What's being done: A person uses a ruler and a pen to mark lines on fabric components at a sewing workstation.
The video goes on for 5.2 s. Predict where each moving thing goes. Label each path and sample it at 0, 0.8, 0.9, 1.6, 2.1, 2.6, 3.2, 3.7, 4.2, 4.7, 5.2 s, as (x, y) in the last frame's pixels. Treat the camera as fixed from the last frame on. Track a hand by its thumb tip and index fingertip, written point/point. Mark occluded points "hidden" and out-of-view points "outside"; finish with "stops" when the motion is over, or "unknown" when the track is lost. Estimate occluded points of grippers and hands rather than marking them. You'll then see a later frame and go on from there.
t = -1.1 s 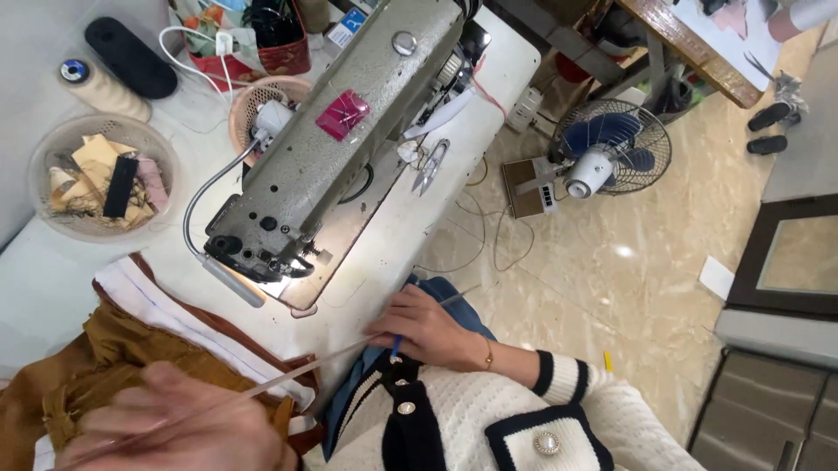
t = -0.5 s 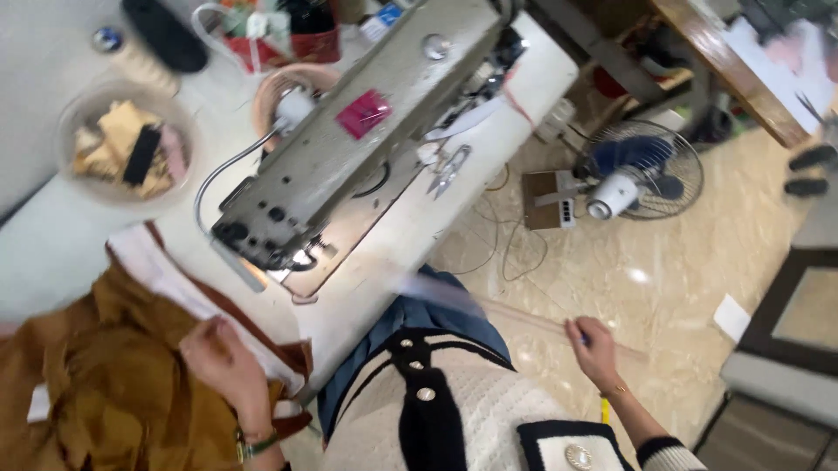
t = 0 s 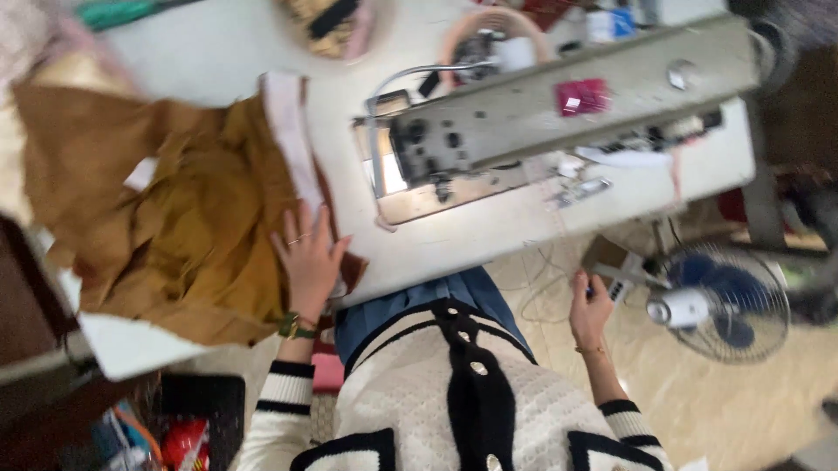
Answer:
long clear plastic ruler: (571, 249) (578, 274) (573, 283) (551, 301) (410, 247) (231, 235) outside (319, 5) stops
blue pen: (589, 289) (607, 330) (602, 340) (594, 356) (494, 315) (344, 232) outside outside (641, 212) (602, 193) (590, 173)
brown garment with white waistband: (196, 216) (138, 215) (145, 210) (107, 224) (117, 222) (161, 210) (174, 205) (179, 201) (184, 202) (192, 219) (192, 219)
left hand: (348, 239)/(323, 207) (271, 80)/(269, 60) (287, 78)/(279, 55) (256, 91)/(257, 85) (268, 132)/(267, 137) (301, 182)/(297, 172) (299, 182)/(298, 172) (303, 179)/(297, 168) (301, 174)/(297, 164) (370, 215)/(347, 188) (432, 243)/(408, 215)
right hand: (584, 276)/(582, 291) (605, 310)/(602, 336) (599, 317)/(596, 344) (586, 335)/(585, 361) (465, 310)/(478, 305) (306, 224)/(312, 186) outside outside (616, 204)/(614, 193) (580, 193)/(603, 177) (577, 169)/(588, 158)

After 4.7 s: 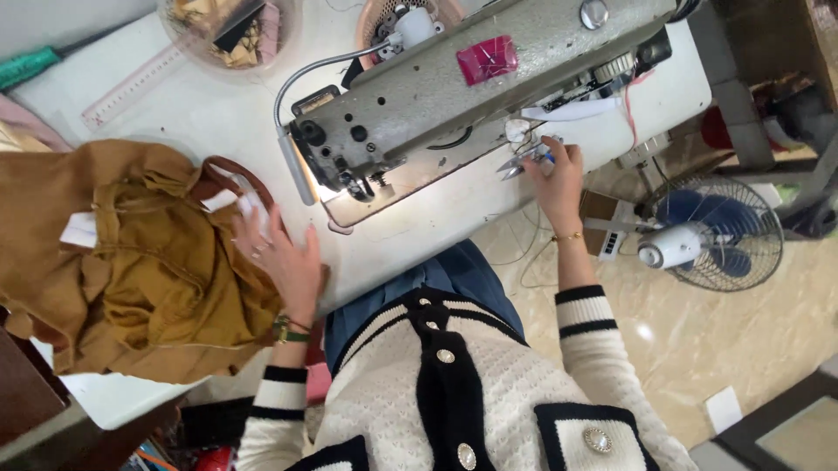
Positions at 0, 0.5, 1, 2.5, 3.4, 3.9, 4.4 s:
blue pen: (547, 157) (530, 139) (420, 201) (423, 219) (485, 157) hidden hidden
left hand: (312, 228)/(278, 207) (386, 242)/(356, 219) (373, 235)/(371, 221) (371, 227)/(363, 195) (366, 219)/(360, 213) (371, 247)/(362, 256) (375, 227)/(363, 227)
right hand: (525, 162)/(545, 140) (517, 138)/(524, 124) (407, 200)/(412, 191) (411, 214)/(410, 201) (474, 164)/(476, 155) (463, 141)/(467, 141) (462, 150)/(468, 154)

